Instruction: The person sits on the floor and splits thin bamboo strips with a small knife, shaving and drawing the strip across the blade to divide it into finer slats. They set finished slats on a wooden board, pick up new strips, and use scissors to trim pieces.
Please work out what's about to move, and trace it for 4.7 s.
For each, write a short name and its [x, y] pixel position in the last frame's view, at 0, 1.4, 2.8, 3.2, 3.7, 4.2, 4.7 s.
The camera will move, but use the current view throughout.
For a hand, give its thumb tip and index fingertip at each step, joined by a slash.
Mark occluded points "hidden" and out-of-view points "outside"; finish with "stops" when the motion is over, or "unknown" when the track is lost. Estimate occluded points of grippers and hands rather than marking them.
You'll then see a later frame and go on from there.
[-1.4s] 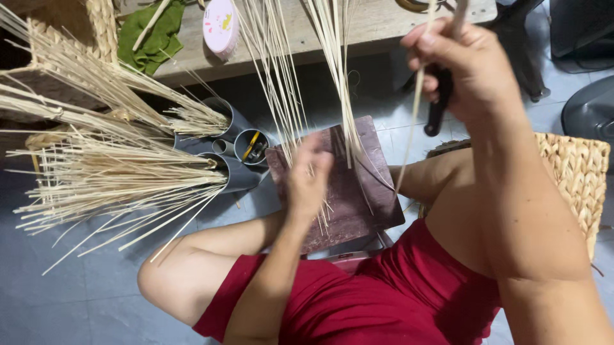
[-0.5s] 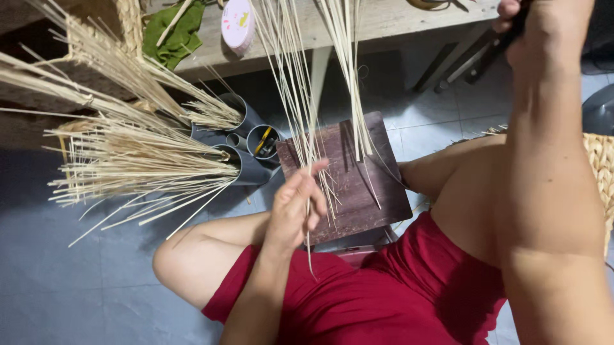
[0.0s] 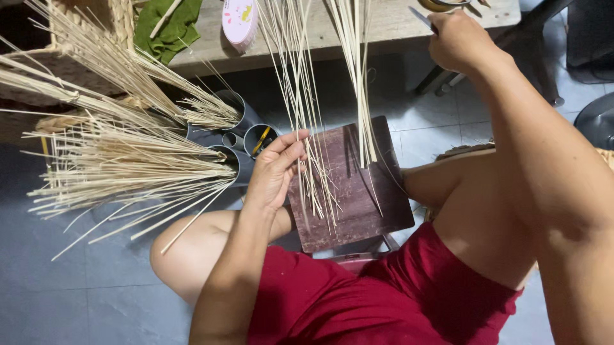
small black-handled knife: [430, 23] [397, 14] stops
large metal scissors: hidden outside [484, 52] [484, 57] [488, 52] [463, 35] outside
thin bamboo strip: [306, 86] [340, 60] [416, 71] [406, 65] [400, 72] [307, 61] [254, 103]
left hand: [299, 146]/[306, 135] [326, 174]/[330, 163] [339, 170]/[344, 159] [337, 166]/[341, 153] [338, 164]/[342, 152] [308, 131]/[311, 121] [266, 114]/[265, 104]
right hand: [436, 35]/[430, 22] outside [480, 79]/[467, 56] [467, 83]/[469, 55] [487, 69]/[476, 63] [456, 45]/[471, 24] [477, 2]/outside

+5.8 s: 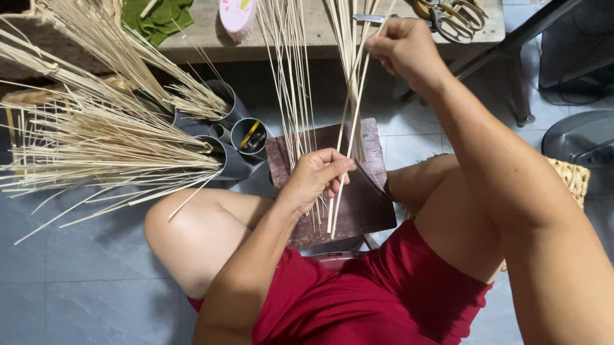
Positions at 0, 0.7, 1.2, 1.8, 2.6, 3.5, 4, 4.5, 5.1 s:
small black-handled knife: [382, 19] [382, 19] [382, 19] [382, 19] [382, 19] [382, 19] [382, 19] [404, 14] [347, 40]
thin bamboo strip: [356, 113] [373, 99] [333, 105] [214, 111] [178, 64] [219, 50] stops
thin bamboo strip: [343, 120] [343, 120] [343, 120] [343, 120] [343, 120] [343, 120] [343, 120] [342, 112] [328, 116]
left hand: [349, 164]/[350, 169] [330, 171]/[331, 169] [313, 141]/[309, 139] [227, 110]/[228, 102] [200, 66]/[195, 59] [276, 132]/[277, 117] [320, 164]/[319, 152] [333, 170]/[339, 166] [329, 147]/[337, 141]
right hand: [370, 39]/[374, 48] outside/[435, 2] [403, 14]/[400, 23] [362, 55]/[355, 45] [369, 62]/[362, 57] [452, 2]/[444, 6] [418, 34]/[412, 22] [409, 33]/[415, 16] [338, 67]/[339, 70]

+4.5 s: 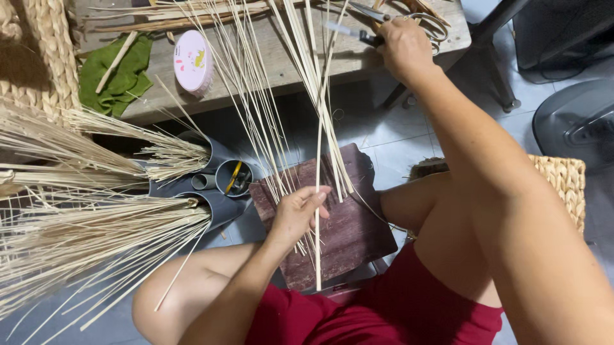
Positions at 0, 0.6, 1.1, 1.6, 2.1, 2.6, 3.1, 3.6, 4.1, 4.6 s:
small black-handled knife: [363, 36] [302, 93] [413, 21] [464, 36] [399, 169] [387, 291] outside outside outside outside
thin bamboo strip: [319, 144] [303, 155] [344, 149] [286, 202] [180, 325] outside [316, 321] [321, 335] [322, 339] [325, 331]
left hand: [323, 197]/[329, 191] [313, 181]/[321, 171] [317, 254]/[320, 253] [274, 285]/[279, 269] [215, 285]/[214, 272] [299, 316]/[313, 312] [320, 316]/[316, 302] [326, 321]/[320, 310] [327, 325]/[321, 315] [327, 323]/[321, 317]
right hand: [375, 46]/[377, 30] [305, 104]/[307, 105] outside/[387, 7] outside [381, 142]/[368, 128] [352, 253]/[347, 250] [378, 283]/[334, 257] [385, 337]/[348, 283] [381, 334]/[346, 282] [376, 331]/[345, 282]

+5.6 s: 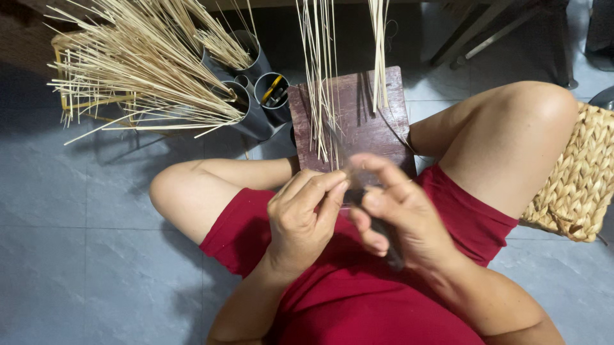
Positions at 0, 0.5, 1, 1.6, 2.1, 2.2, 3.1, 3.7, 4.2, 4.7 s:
small black-handled knife: [359, 192] [365, 176] [355, 175] [359, 181] [357, 178] [354, 178] [347, 176] [335, 204] [338, 200] [408, 142]
thin bamboo strip: [343, 176] [347, 169] [341, 159] [349, 163] [350, 163] [342, 171] [354, 147] [318, 125] [292, 86] [311, 96]
left hand: [343, 182]/[341, 173] [338, 181]/[336, 176] [334, 171]/[332, 167] [344, 172]/[341, 164] [347, 171]/[346, 163] [333, 169]/[332, 153] [357, 137]/[352, 102] outside/[299, 1] unknown
right hand: [373, 197]/[358, 163] [379, 180]/[367, 156] [367, 175]/[354, 155] [372, 185]/[357, 159] [372, 180]/[358, 161] [369, 182]/[355, 163] [353, 174]/[346, 167] [330, 196]/[324, 193] [333, 196]/[332, 192] [394, 139]/[385, 136]

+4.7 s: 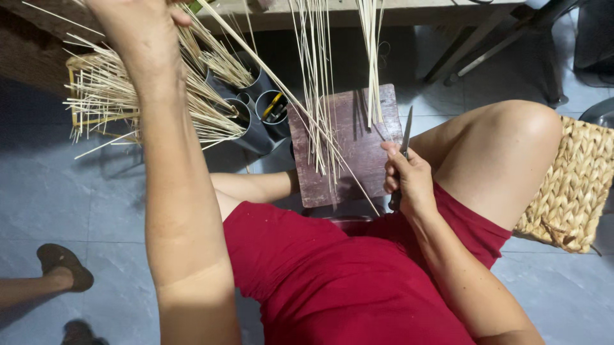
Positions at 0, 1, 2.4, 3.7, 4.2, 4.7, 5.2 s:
small black-handled knife: [403, 156] [377, 162] [389, 142] [443, 118] [521, 117] [369, 173] [395, 182]
thin bamboo strip: [309, 112] [347, 132] [368, 157] [424, 110] [386, 172] [332, 191] [342, 196]
right hand: [389, 153]/[381, 150] [364, 166]/[361, 170] [371, 135]/[383, 134] [420, 116]/[425, 120] [491, 105]/[497, 113] [340, 181]/[345, 183] [405, 188]/[375, 159]

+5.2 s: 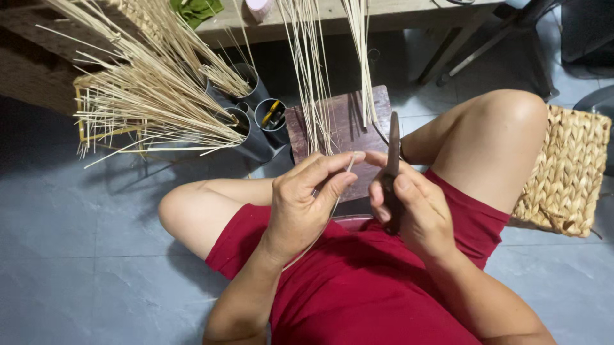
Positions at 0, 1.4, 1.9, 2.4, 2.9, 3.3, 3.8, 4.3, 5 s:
small black-handled knife: [391, 174] [380, 203] [380, 203] [381, 203] [377, 204] [378, 200] [391, 191] [396, 185] [369, 192]
thin bamboo strip: [341, 190] [358, 174] [360, 175] [359, 175] [358, 172] [361, 176] [365, 176] [367, 172] [360, 178]
left hand: [352, 176]/[355, 155] [357, 186]/[358, 168] [360, 186]/[359, 170] [359, 186]/[359, 172] [355, 184]/[359, 166] [361, 185]/[358, 174] [358, 189]/[359, 181] [356, 190]/[363, 180] [352, 192]/[354, 185]
right hand: [401, 179]/[371, 155] [396, 208]/[375, 171] [397, 206]/[374, 169] [396, 206]/[373, 170] [392, 208]/[371, 171] [394, 202]/[374, 167] [405, 192]/[384, 159] [407, 185]/[385, 154] [384, 187]/[364, 169]

